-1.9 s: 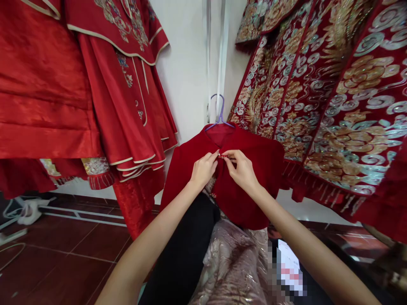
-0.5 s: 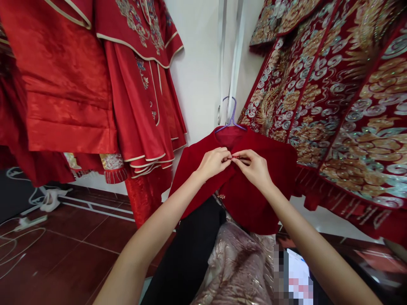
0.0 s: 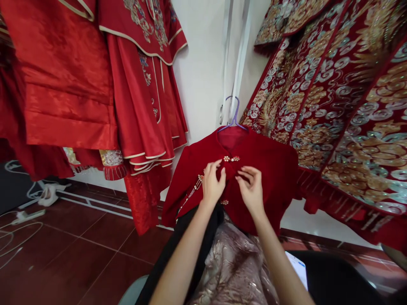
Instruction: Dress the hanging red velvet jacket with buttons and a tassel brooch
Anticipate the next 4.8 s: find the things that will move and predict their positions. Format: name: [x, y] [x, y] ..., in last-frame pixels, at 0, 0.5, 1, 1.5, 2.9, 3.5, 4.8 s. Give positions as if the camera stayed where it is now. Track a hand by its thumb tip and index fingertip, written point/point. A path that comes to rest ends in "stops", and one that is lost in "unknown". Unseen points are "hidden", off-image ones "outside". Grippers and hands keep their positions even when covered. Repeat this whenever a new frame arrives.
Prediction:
left hand: [223, 172]/[223, 163] [220, 190]/[223, 178] [217, 190]/[214, 177] [218, 190]/[218, 179] [212, 188]/[201, 178] [207, 183]/[201, 175] [208, 177]/[207, 173]
right hand: [239, 177]/[246, 170] [226, 194]/[229, 189] [226, 193]/[234, 189] [255, 201]/[256, 204] [219, 194]/[227, 184] [215, 178]/[222, 171] [213, 175]/[208, 173]

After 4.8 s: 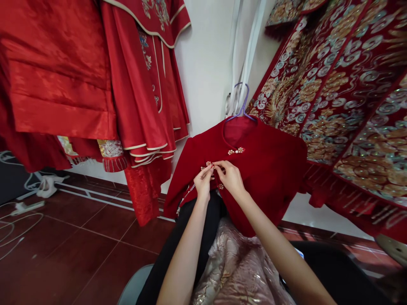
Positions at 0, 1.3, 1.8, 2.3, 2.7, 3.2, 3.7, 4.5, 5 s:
left hand: [213, 169]/[211, 165] [209, 195]/[210, 191] [212, 193]/[212, 189] [210, 190]/[210, 188] [212, 191]/[211, 188] [211, 192]/[212, 189] [211, 192]/[213, 189] [202, 181]/[205, 181] [212, 191]/[213, 189]
right hand: [217, 167]/[212, 165] [221, 193]/[222, 190] [218, 193]/[216, 188] [218, 189]/[216, 186] [217, 189]/[215, 186] [216, 189]/[215, 187] [218, 190]/[220, 190] [246, 180]/[246, 180] [222, 193]/[221, 188]

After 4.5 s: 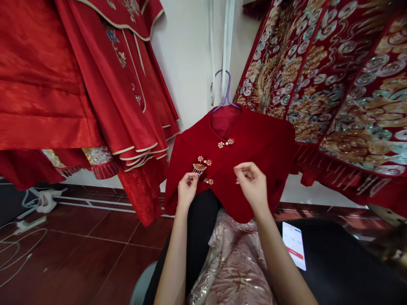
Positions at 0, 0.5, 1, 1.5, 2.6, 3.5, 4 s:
red velvet jacket: [233, 161] [233, 161] [233, 161] [232, 160] [234, 161] [234, 162] [242, 157]
left hand: [196, 176]/[199, 175] [207, 184]/[208, 182] [210, 184]/[208, 183] [209, 184]/[207, 182] [204, 160]/[210, 156] [197, 160]/[214, 159] [231, 144]/[231, 144]
right hand: [236, 169]/[236, 169] [216, 185]/[215, 180] [217, 185]/[215, 181] [217, 185]/[214, 181] [229, 187]/[230, 186] [227, 191]/[229, 190] [263, 191]/[265, 190]

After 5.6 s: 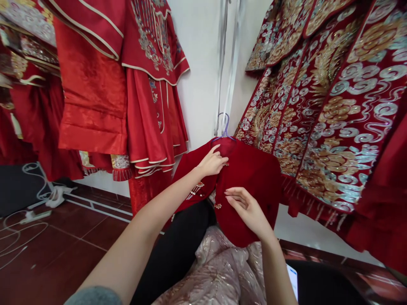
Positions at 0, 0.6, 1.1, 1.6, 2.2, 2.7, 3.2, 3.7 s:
red velvet jacket: [233, 178] [232, 182] [233, 176] [228, 160] [224, 161] [175, 198] stops
pink and gold sleeveless dress: [226, 267] [226, 267] [226, 267] [226, 267] [226, 267] [226, 228] stops
right hand: [228, 197]/[229, 193] [202, 168]/[212, 155] [218, 175]/[240, 166] [250, 166]/[268, 167] [268, 153]/[274, 160] [259, 152]/[269, 151] [264, 159]/[268, 153] [276, 163]/[270, 160]

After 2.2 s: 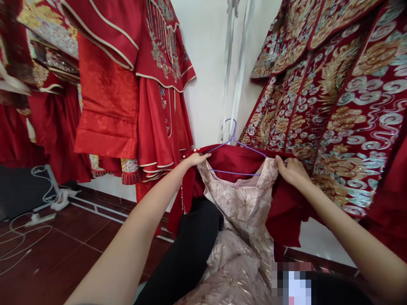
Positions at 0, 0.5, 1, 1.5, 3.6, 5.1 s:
red velvet jacket: [234, 165] [186, 201] stops
pink and gold sleeveless dress: [243, 233] [239, 233] [240, 235] [240, 234] [244, 244] [237, 233]
left hand: [212, 155]/[206, 161] [207, 156]/[202, 148] [203, 159]/[204, 156] [192, 157]/[192, 155] [200, 161]/[198, 166] [187, 167]/[188, 162]
right hand: [276, 158]/[282, 165] [266, 156]/[277, 156] [273, 164]/[276, 158] [284, 167]/[278, 164] [285, 162]/[280, 151] [262, 154]/[265, 162]

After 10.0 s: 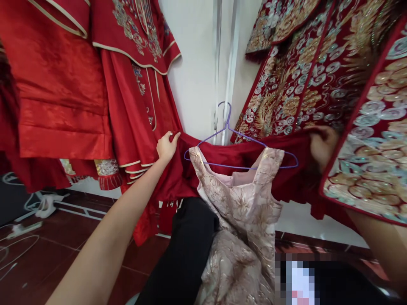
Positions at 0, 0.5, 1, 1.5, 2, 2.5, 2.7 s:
red velvet jacket: [232, 159] [234, 157] [248, 165] [245, 177] [237, 183] [236, 188] [236, 189]
left hand: [179, 133]/[175, 138] [201, 151]/[199, 151] [201, 159]/[196, 165] [201, 160]/[196, 165] [202, 164]/[202, 158] [225, 172]/[221, 168] [223, 170]/[220, 166]

